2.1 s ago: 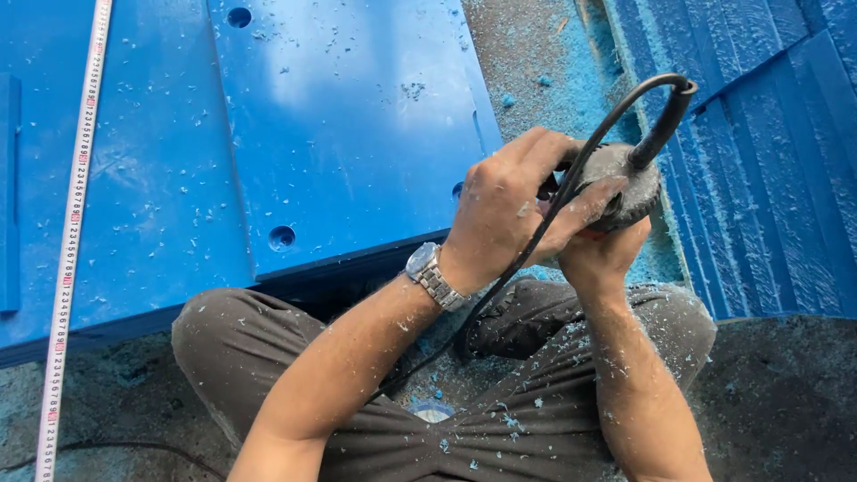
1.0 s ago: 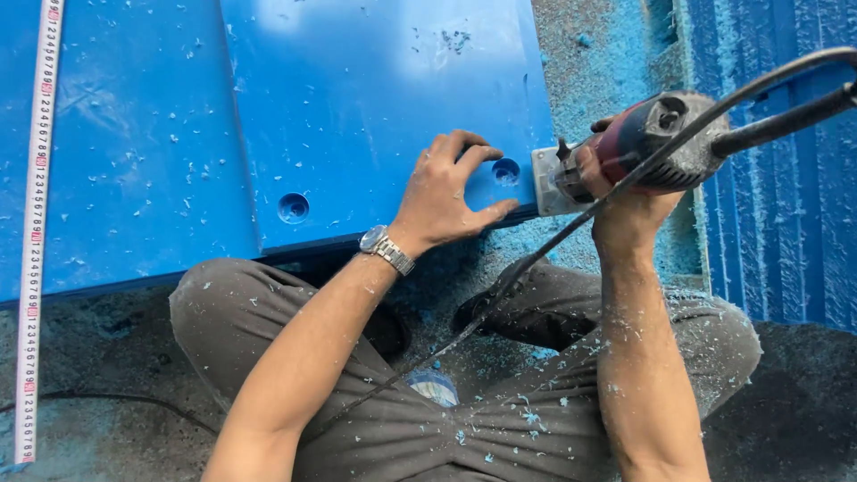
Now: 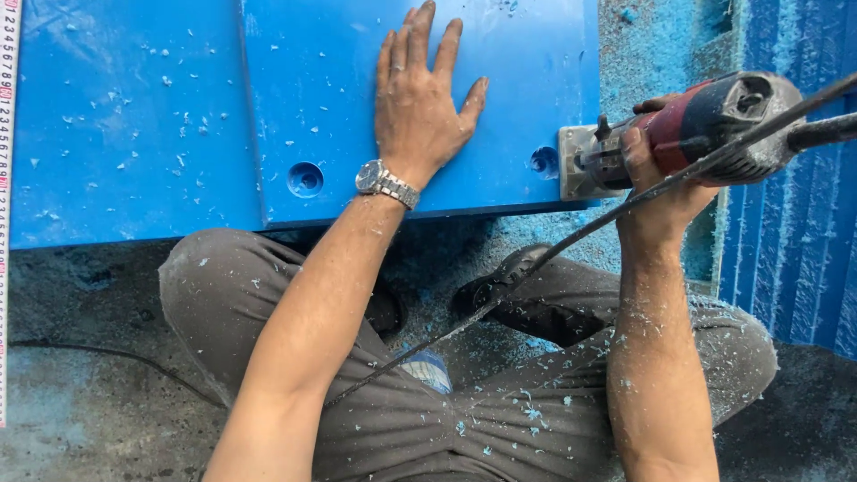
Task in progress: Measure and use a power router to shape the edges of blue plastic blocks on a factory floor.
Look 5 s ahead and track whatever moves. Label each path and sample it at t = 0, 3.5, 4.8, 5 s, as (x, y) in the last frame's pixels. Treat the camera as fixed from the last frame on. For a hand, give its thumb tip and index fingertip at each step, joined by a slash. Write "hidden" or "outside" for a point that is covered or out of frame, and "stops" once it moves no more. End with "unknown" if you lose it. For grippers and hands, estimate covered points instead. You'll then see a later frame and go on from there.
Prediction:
red and grey corded power router: (680, 138) (651, 4) outside outside
left hand: (482, 83)/(455, 21) outside outside outside
right hand: (625, 137)/(688, 110) (611, 5)/outside outside outside

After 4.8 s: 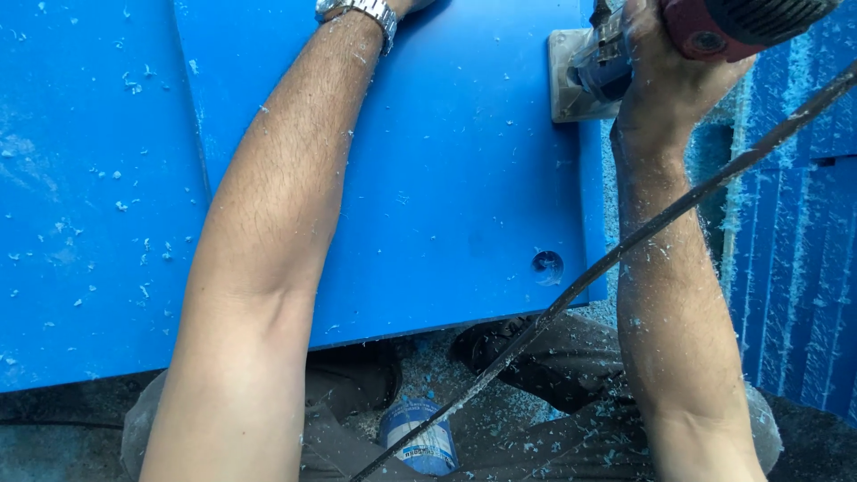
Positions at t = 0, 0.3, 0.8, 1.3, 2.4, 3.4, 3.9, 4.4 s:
red and grey corded power router: (676, 40) (669, 32) (673, 16) outside outside outside (711, 121) (715, 90)
blue plastic block with four corner holes: (388, 134) (388, 134) (388, 134) (388, 134) (388, 134) (389, 145) (402, 232) (404, 218)
left hand: (344, 51)/(320, 59) (362, 45)/(334, 52) unknown
right hand: (632, 17)/(671, 5) (634, 1)/(654, 9) outside outside outside outside (640, 114)/(715, 86) (640, 92)/(719, 70)

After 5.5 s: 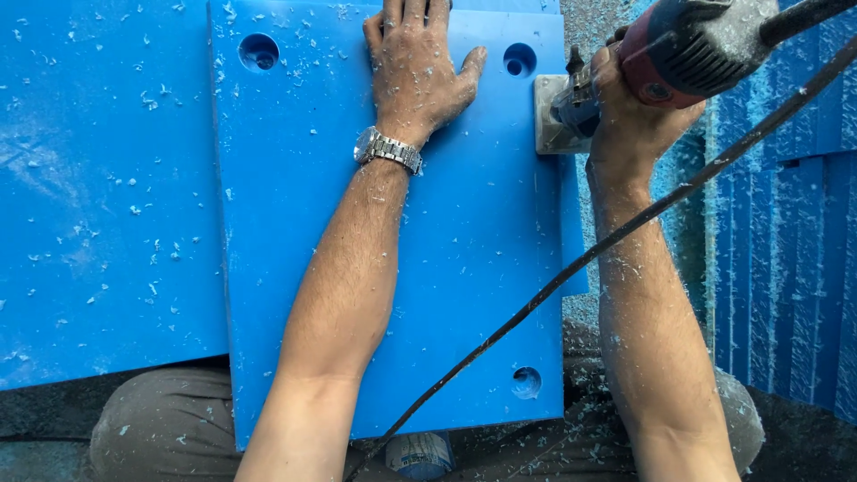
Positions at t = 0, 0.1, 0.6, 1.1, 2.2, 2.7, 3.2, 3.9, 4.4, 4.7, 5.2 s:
red and grey corded power router: (656, 67) (655, 63) (650, 51) (647, 41) (635, 16) (627, 5) (612, 8) (586, 13) (582, 11) (579, 4) (579, 1)
right hand: (595, 69)/(650, 52) (595, 66)/(654, 46) (595, 46)/(644, 26) (598, 33)/(645, 12) outside outside outside outside outside outside outside

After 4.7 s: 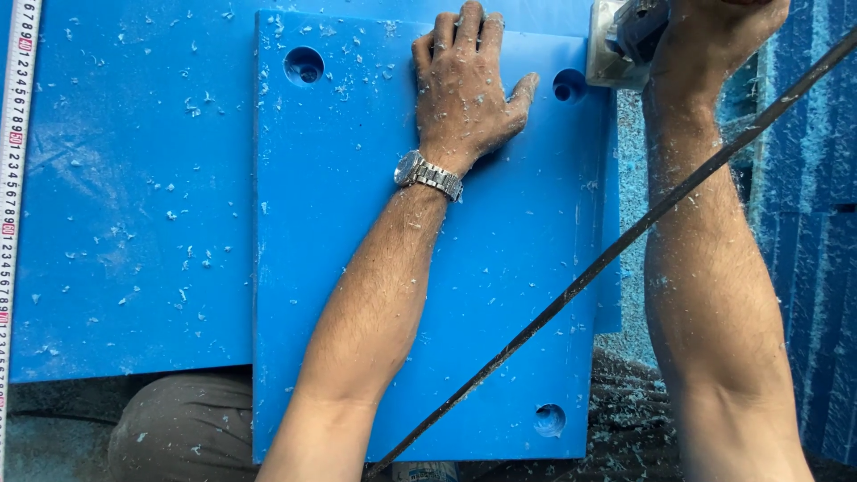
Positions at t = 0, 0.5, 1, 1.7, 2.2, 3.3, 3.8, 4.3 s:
red and grey corded power router: (640, 29) (639, 26) (671, 20) (718, 116) (709, 11) outside (801, 308) outside
blue plastic block with four corner holes: (426, 238) (426, 238) (426, 238) (426, 238) (426, 238) (431, 269) (476, 272) (437, 261)
left hand: (529, 79)/(497, 19) (529, 79)/(498, 19) (529, 78)/(498, 22) (526, 76)/(495, 16) (528, 77)/(496, 18) (617, 167)/(581, 108) (635, 278)/(649, 206) outside/(569, 469)
right hand: outside outside/(697, 4) outside (656, 112)/(725, 89) outside (828, 200)/outside (781, 239)/(794, 230) outside

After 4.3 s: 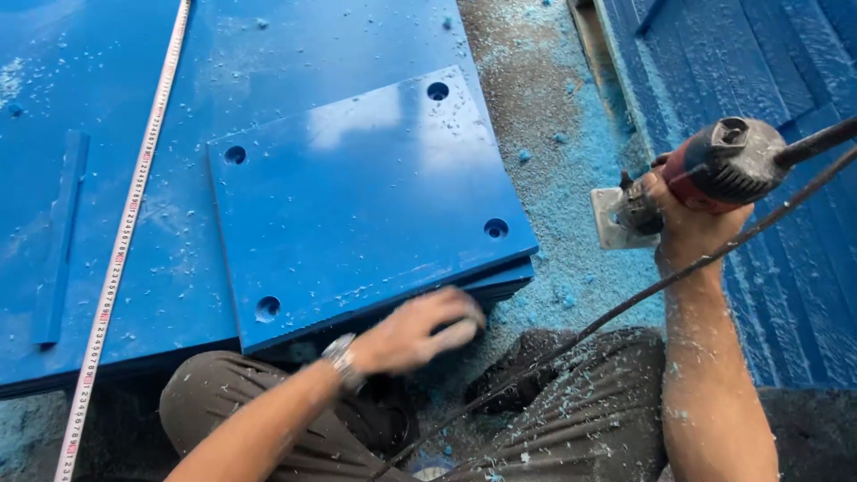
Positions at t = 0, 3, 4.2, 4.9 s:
red and grey corded power router: (690, 181) (609, 188) (630, 240) (635, 249)
left hand: (468, 340)/(478, 333) outside (396, 324)/(387, 316) (417, 294)/(412, 266)
right hand: (647, 184)/(692, 158) (582, 199)/(614, 171) (610, 249)/(622, 230) (593, 255)/(634, 226)

